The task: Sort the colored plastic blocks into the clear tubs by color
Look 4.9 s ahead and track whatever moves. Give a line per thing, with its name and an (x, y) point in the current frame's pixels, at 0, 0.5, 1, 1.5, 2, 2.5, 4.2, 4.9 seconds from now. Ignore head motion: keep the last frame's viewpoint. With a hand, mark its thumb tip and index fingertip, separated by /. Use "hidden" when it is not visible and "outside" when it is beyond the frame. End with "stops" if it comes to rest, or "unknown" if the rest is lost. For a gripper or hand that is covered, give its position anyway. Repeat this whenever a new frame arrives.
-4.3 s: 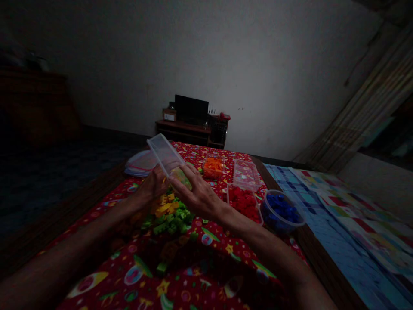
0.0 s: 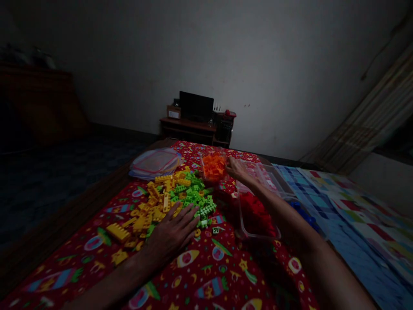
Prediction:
small clear square tub: (214, 168) (189, 174) (185, 178) (185, 178) (192, 157) (221, 159) (227, 167) (227, 167)
pile of colored plastic blocks: (166, 203) (172, 213) (172, 213) (172, 213) (172, 213) (172, 213) (172, 213) (180, 216)
left hand: (196, 231)/(200, 221) (173, 200)/(180, 187) (190, 192)/(194, 187) (180, 197)/(185, 195) (157, 179)/(164, 178) (142, 184)/(150, 182) (157, 186)/(161, 178) (182, 214)/(193, 203)
right hand: (228, 167)/(227, 165) (203, 172)/(196, 167) (196, 178)/(188, 176) (197, 177)/(188, 172) (208, 163)/(198, 155) (231, 163)/(230, 162) unknown

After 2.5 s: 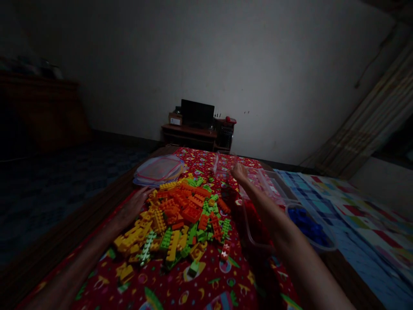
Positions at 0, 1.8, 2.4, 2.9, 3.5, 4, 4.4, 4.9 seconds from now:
small clear square tub: (225, 166) (231, 174) stops
medium clear rectangular tub: (257, 226) hidden (262, 224) (225, 193) (197, 183) (197, 180) (189, 174) (193, 170)
pile of colored plastic blocks: (176, 220) (176, 220) (186, 224) (183, 233) stops
left hand: (147, 193)/(154, 190) (162, 194)/(166, 186) (188, 223)/(198, 211) (184, 215)/(191, 205) (191, 197)/(197, 187) (202, 203)/(204, 197) (191, 195)/(198, 189) unknown

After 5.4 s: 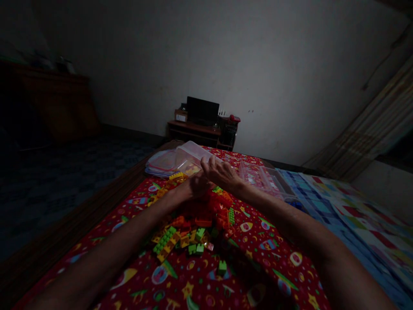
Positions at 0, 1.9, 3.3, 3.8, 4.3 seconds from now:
medium clear rectangular tub: (193, 159) (263, 207) (262, 215) stops
round clear tub: (306, 213) (306, 213) hidden (218, 172) (210, 167)
left hand: (211, 182)/(213, 180) (190, 197)/(199, 190) (201, 200)/(206, 191) (190, 207)/(196, 204) (206, 184)/(210, 175)
right hand: (211, 167)/(204, 160) (281, 212)/(275, 209) unknown

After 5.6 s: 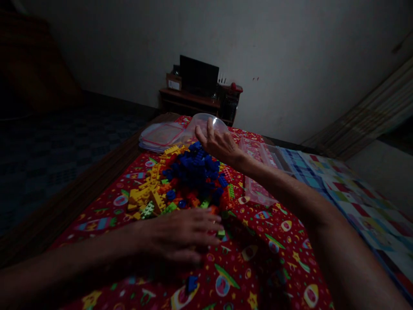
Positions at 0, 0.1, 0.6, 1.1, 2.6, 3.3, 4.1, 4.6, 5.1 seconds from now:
medium clear rectangular tub: (259, 191) (259, 191) (259, 191) (259, 191) (259, 191) (259, 191) (261, 184) (265, 184) (266, 186)
round clear tub: (206, 132) (203, 130) (203, 125) (216, 129) hidden (289, 184) (295, 184) stops
left hand: (200, 252)/(219, 244) (194, 298)/(211, 294) (204, 198)/(216, 194) (204, 161)/(209, 159) (196, 163)/(200, 152) (191, 166)/(198, 158) (185, 164)/(199, 152) (171, 162)/(183, 150) (151, 174)/(147, 161)
right hand: (206, 143)/(194, 127) (205, 141)/(191, 127) (208, 132)/(196, 118) (223, 130)/(214, 118) unknown

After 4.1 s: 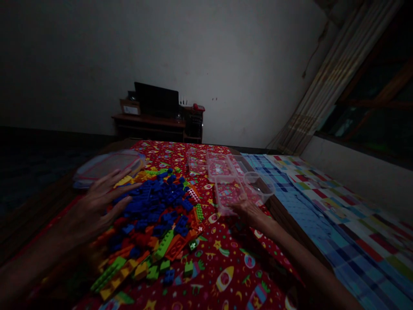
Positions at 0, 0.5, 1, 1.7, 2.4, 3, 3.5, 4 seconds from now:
pile of colored plastic blocks: (147, 226) (147, 226) (147, 226) (152, 226) (149, 236) (156, 227) (156, 222) (155, 217)
left hand: (128, 201)/(145, 183) (111, 202)/(128, 184) (89, 222)/(85, 206) (149, 196)/(146, 187) (139, 193)/(144, 178) (122, 307)/(111, 255) (140, 262)/(138, 214) outside/(180, 300)
right hand: (239, 212)/(229, 209) (235, 213)/(227, 205) (186, 195)/(193, 182) (174, 184)/(174, 184) (173, 175)/(172, 174) (191, 272)/(186, 237) (199, 231)/(188, 212) (196, 301)/(175, 305)

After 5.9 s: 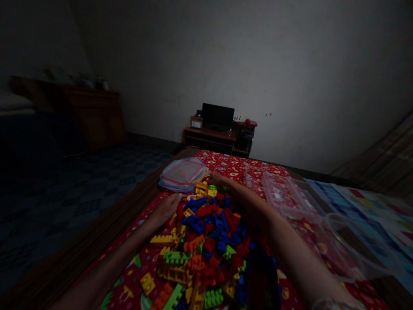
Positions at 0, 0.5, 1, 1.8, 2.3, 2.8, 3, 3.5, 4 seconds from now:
pile of colored plastic blocks: (208, 244) (209, 245) (217, 251) (217, 255) (217, 255) (221, 261) (220, 255) (224, 242) (226, 242)
left hand: (183, 194)/(188, 199) (189, 195)/(192, 195) (214, 197)/(214, 205) (181, 277)/(184, 220) (215, 218)/(203, 190) (226, 220)/(221, 192) (195, 286)/(208, 242) outside (218, 242)/(226, 213)
right hand: (211, 181)/(205, 181) (210, 186)/(201, 187) (225, 197)/(212, 197) (243, 207)/(241, 199) (227, 206)/(224, 199) (234, 276)/(223, 237) (233, 254)/(225, 224) outside (245, 248)/(236, 232)

